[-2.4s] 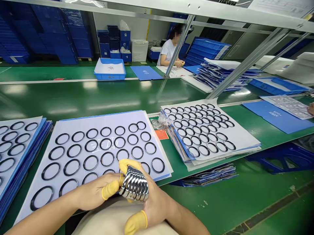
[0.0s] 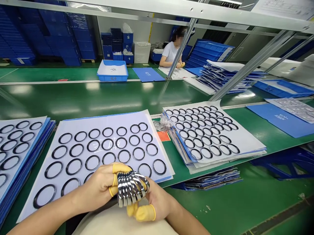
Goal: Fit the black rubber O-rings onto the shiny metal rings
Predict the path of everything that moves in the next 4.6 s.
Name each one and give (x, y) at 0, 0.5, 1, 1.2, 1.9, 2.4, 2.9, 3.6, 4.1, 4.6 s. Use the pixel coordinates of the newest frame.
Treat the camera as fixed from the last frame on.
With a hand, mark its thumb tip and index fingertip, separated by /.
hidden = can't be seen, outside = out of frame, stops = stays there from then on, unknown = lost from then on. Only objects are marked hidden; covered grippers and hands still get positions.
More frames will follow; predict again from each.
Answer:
stack of shiny metal rings: (132, 188) (131, 184) (133, 186) (134, 186) (134, 187) (133, 185) (133, 181) (131, 188) (142, 185) (139, 185)
left hand: (125, 183)/(134, 191) (123, 179)/(136, 186) (125, 179)/(135, 187) (130, 181)/(133, 194) (129, 181)/(132, 194) (127, 180)/(130, 192) (127, 174)/(137, 182) (114, 213)/(112, 212) (120, 215)/(126, 216) (136, 181)/(133, 197)
right hand: (135, 228)/(131, 213) (144, 193)/(136, 167) (138, 170)/(133, 169) (146, 166)/(136, 166) (143, 173)/(134, 168) (154, 182)/(140, 179) (146, 210)/(132, 211) (120, 218)/(113, 205) outside/(116, 203) (124, 229)/(126, 173)

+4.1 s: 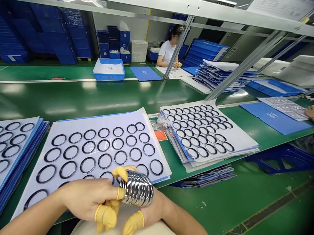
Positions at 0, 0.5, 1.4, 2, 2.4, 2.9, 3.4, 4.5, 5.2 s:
stack of shiny metal rings: (138, 189) (135, 189) (128, 192) (126, 192) (139, 187) (136, 191) (127, 188) (135, 191) (129, 193)
left hand: (114, 224)/(121, 221) (132, 185)/(129, 201) (122, 184)/(127, 191) (113, 222)/(108, 214) (122, 203)/(136, 211) (135, 195)/(131, 202) (122, 183)/(130, 186) (119, 201)/(132, 212) (120, 214)/(137, 197)
right hand: outside/(110, 209) outside/(121, 177) outside/(107, 221) outside/(115, 199) outside/(123, 184) outside/(121, 178) outside/(109, 198) outside/(118, 183) (119, 224)/(127, 166)

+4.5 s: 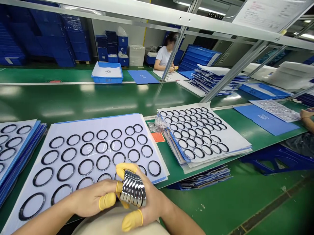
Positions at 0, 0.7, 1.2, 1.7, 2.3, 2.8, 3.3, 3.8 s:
stack of shiny metal rings: (133, 189) (127, 192) (124, 185) (122, 189) (125, 199) (110, 216) (101, 221) (77, 195)
left hand: (118, 199)/(130, 211) (118, 211)/(135, 195) (117, 217)/(129, 182) (113, 220)/(115, 197) (97, 229)/(115, 234) outside/(108, 225) outside/(112, 218) (78, 225)/(88, 188)
right hand: outside/(117, 182) (118, 223)/(125, 165) (120, 208)/(118, 206) (110, 204)/(110, 203) outside/(110, 210) outside/(108, 185) outside/(100, 207) (55, 234)/(71, 217)

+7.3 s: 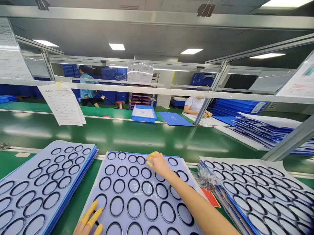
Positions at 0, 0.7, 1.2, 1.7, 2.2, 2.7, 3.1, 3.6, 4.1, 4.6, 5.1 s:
shiny metal ring: (182, 176) (182, 176) (182, 176) (182, 176) (182, 176) (185, 177) (200, 183) (209, 216) (216, 229) (241, 224) (219, 227)
shiny metal ring: (173, 176) (173, 176) (173, 176) (173, 176) (173, 176) (175, 176) (173, 173) (207, 214) (208, 223) (201, 217) (214, 230)
right hand: (148, 163)/(148, 159) (138, 162)/(137, 158) (132, 161)/(131, 157) (177, 167)/(177, 165) (181, 169)/(181, 165) (186, 180)/(187, 181) (206, 183)/(200, 188) (238, 220)/(225, 226) outside (269, 229)/outside outside

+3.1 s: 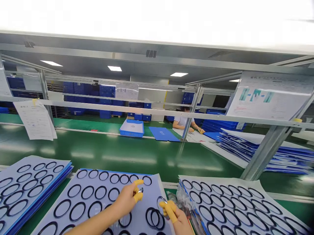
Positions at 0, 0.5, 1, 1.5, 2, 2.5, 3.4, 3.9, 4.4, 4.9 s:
shiny metal ring: (162, 204) outside outside outside outside outside outside outside outside outside
shiny metal ring: (139, 191) outside outside outside outside outside outside outside outside outside
shiny metal ring: (153, 217) (153, 217) (153, 217) (153, 217) (153, 217) (153, 217) (151, 215) outside outside outside
left hand: (143, 193)/(144, 187) (143, 229)/outside (134, 232)/outside (129, 221)/(136, 220) (129, 228)/(134, 221) (132, 230)/(138, 221) (154, 226)/(152, 223) (152, 215)/(147, 215) (151, 223)/(148, 225) (151, 221)/(150, 222)
right hand: (162, 202)/(159, 209) outside outside outside outside outside outside outside outside outside

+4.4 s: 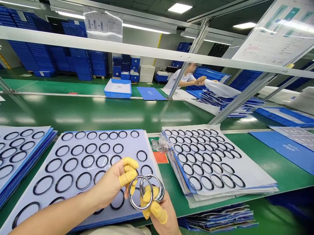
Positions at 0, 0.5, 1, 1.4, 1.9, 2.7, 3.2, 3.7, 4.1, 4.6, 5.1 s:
shiny metal ring: (153, 189) (152, 192) (154, 187) (155, 179) (153, 180) (150, 185) (146, 181) (147, 175) (146, 183) (144, 186) (138, 188)
shiny metal ring: (152, 188) (151, 191) (154, 186) (153, 179) (151, 180) (148, 185) (146, 181) (146, 175) (144, 182) (142, 186) (136, 188)
shiny metal ring: (140, 193) (144, 192) (152, 186) (152, 177) (149, 179) (146, 185) (144, 181) (144, 174) (141, 182) (139, 186) (134, 187)
shiny metal ring: (118, 148) (118, 148) (119, 148) (129, 152) (139, 184) (141, 190) (143, 182) (143, 174) (140, 181) (138, 185) (133, 188)
shiny metal ring: (104, 148) (104, 148) (104, 148) (104, 148) (104, 148) (104, 148) (104, 147) (121, 155) (129, 181) (130, 189) (130, 188)
left hand: (139, 171)/(136, 170) (139, 166)/(137, 165) (127, 149)/(127, 145) (125, 149)/(125, 155) (131, 175)/(133, 171) (132, 185)/(135, 174) (114, 150)/(114, 146) (116, 153)/(116, 158) (126, 173)/(124, 178) (125, 175)/(127, 171) (121, 169)/(124, 164)
right hand: (152, 205)/(143, 204) (157, 206)/(145, 204) (159, 195)/(151, 194) (153, 187)/(147, 185) (149, 193)/(143, 193) (152, 198)/(142, 203) (152, 188)/(146, 188) (145, 182)/(143, 191) (141, 194)/(135, 198) (140, 202)/(132, 200) (141, 201)/(133, 196)

